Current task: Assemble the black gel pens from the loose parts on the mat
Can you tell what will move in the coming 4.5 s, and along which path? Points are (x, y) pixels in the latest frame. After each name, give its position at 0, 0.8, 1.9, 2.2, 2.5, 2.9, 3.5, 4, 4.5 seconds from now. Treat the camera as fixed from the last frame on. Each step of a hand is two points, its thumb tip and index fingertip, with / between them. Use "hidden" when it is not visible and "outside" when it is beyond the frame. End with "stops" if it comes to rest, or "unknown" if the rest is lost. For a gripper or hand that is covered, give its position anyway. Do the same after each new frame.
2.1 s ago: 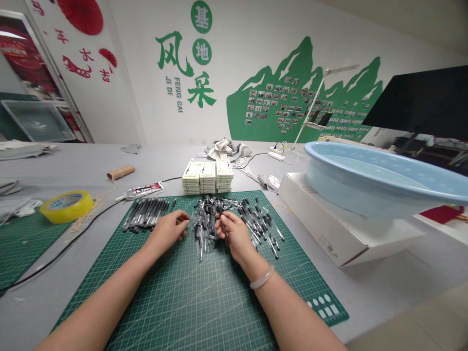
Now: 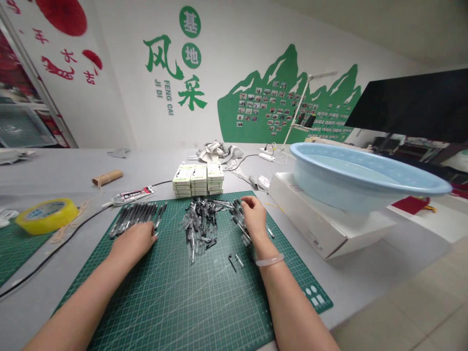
clear gel pen with black grip: hidden hidden (236, 230) (229, 214) (219, 214) (217, 215) (233, 213) (209, 236) (196, 239)
thin pen refill: hidden hidden hidden hidden hidden hidden (184, 226) (183, 219) (171, 210)
left hand: (155, 236)/(151, 238) (188, 231)/(188, 232) (185, 231)/(186, 229) (184, 231)/(186, 229) (184, 231)/(186, 229) (183, 232)/(186, 229) (185, 229)/(187, 228) (182, 215)/(186, 217) (175, 208)/(177, 210)
right hand: (244, 203)/(241, 200) (238, 220)/(238, 216) (233, 212)/(233, 215) (222, 218)/(223, 219) (213, 223)/(217, 219) (220, 221)/(218, 219) (226, 220)/(225, 221) (195, 236)/(198, 238) (195, 234)/(184, 233)

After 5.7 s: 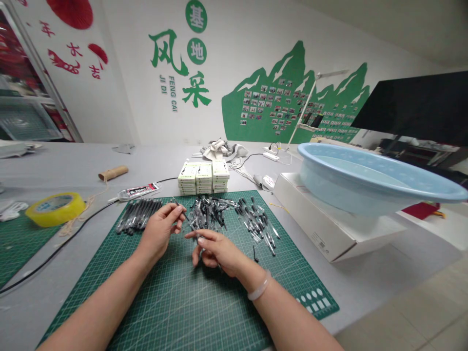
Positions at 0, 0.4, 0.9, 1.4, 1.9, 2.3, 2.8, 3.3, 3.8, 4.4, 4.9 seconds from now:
clear gel pen with black grip: (201, 246) (206, 234) (224, 225) (232, 222) (232, 223) (235, 222) (243, 218) (242, 218) (240, 219) (217, 227) (212, 230)
thin pen refill: (186, 218) (201, 223) hidden hidden hidden hidden hidden hidden hidden hidden hidden
left hand: (185, 208)/(186, 211) (202, 224)/(207, 220) (182, 221)/(183, 220) (187, 210)/(190, 209) (191, 206)/(196, 201) (195, 212)/(213, 203) (207, 210)/(214, 207) (221, 214)/(220, 215) (220, 211)/(222, 211) (204, 213)/(202, 209) (207, 213)/(206, 209)
right hand: (198, 240)/(187, 237) (200, 237)/(198, 240) (226, 215)/(214, 219) (232, 211)/(226, 214) (233, 211)/(227, 215) (236, 209)/(230, 213) (244, 205)/(239, 209) (242, 206)/(237, 209) (241, 207)/(235, 210) (217, 221)/(213, 226) (213, 226)/(209, 231)

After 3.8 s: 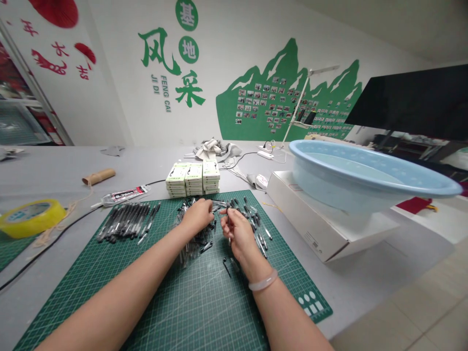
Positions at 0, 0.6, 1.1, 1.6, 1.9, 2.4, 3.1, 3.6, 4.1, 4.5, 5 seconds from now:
clear gel pen with black grip: (228, 222) (203, 232) (199, 234) (200, 233) (198, 228) (197, 230) (196, 230) (196, 230) (212, 232) (157, 205) (140, 220)
left hand: (210, 214)/(212, 214) (190, 217)/(188, 213) (192, 217)/(192, 213) (196, 220)/(194, 214) (194, 218)/(195, 211) (196, 220)/(197, 219) (195, 219)/(196, 221) (196, 221)/(202, 221) (213, 241)/(214, 238) (156, 218)/(153, 216) (144, 225)/(136, 226)
right hand: (228, 209)/(223, 213) (204, 225)/(200, 231) (199, 230)/(195, 236) (195, 234)/(204, 234) (199, 228)/(195, 238) (198, 229)/(195, 238) (199, 228)/(197, 239) (198, 230)/(193, 240) (221, 214)/(224, 212) (218, 218)/(219, 217) (215, 223)/(217, 219)

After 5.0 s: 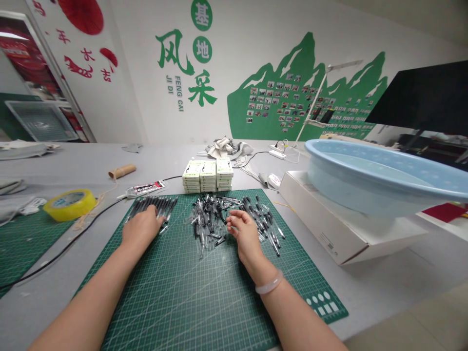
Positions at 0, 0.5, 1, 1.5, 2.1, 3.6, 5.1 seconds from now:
clear gel pen with black grip: hidden hidden hidden (243, 214) (253, 210) (243, 210) (246, 210)
left hand: (164, 216)/(156, 216) (179, 227)/(174, 231) (211, 221)/(211, 221) (197, 214)/(198, 215) (239, 252)/(244, 252) (208, 196)/(211, 197) (207, 208)/(202, 207)
right hand: (230, 217)/(232, 214) (258, 207)/(257, 203) (251, 216)/(251, 214) (244, 214)/(243, 210) (252, 210)/(251, 209) (240, 211)/(239, 215) (242, 209)/(242, 213)

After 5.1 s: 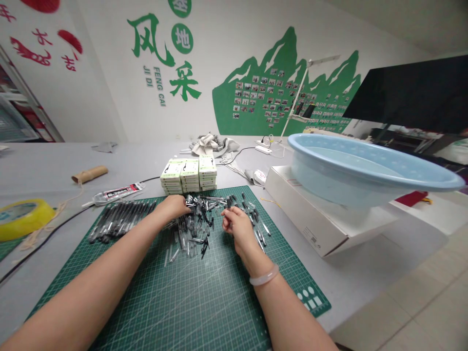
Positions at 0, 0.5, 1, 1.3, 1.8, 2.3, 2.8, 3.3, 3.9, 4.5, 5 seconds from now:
clear gel pen with black grip: (229, 212) (226, 213) (215, 219) (202, 230) (192, 228) (192, 229) (191, 231) (208, 222) (212, 220) stops
thin pen refill: hidden hidden (200, 231) (192, 220) (171, 204) (171, 204) (179, 209) hidden hidden hidden hidden
left hand: (190, 211)/(184, 210) (170, 210)/(167, 210) (205, 234)/(204, 237) (198, 217)/(197, 222) (164, 193)/(165, 195) (164, 194)/(165, 196) (179, 203)/(181, 204) (163, 226)/(163, 225) (168, 227)/(170, 226) (171, 232)/(174, 229) (170, 232)/(172, 232)
right hand: (225, 211)/(225, 215) (221, 213)/(222, 218) (207, 219)/(207, 225) (195, 229)/(195, 232) (195, 226)/(184, 218) (196, 226)/(184, 219) (194, 229)/(185, 228) (210, 215)/(202, 219) (213, 214)/(206, 216) stops

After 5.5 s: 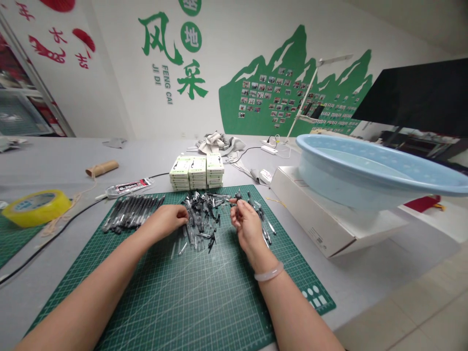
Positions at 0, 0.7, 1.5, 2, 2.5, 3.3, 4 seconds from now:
clear gel pen with black grip: (238, 210) (242, 208) (225, 212) (211, 219) (207, 222) (203, 223) (204, 219)
small pen tip cone: hidden hidden (210, 194) (206, 203) (203, 213) (198, 214) hidden
left hand: (185, 220)/(188, 222) (202, 195)/(205, 194) (210, 193)/(211, 186) (205, 201)/(206, 198) (203, 212)/(205, 210) (199, 214)/(202, 212) (203, 217)/(209, 211)
right hand: (238, 201)/(233, 202) (242, 199)/(236, 200) (225, 206)/(219, 209) (211, 216)/(207, 219) (204, 225)/(210, 226) (205, 221)/(201, 231) (206, 223)/(202, 226)

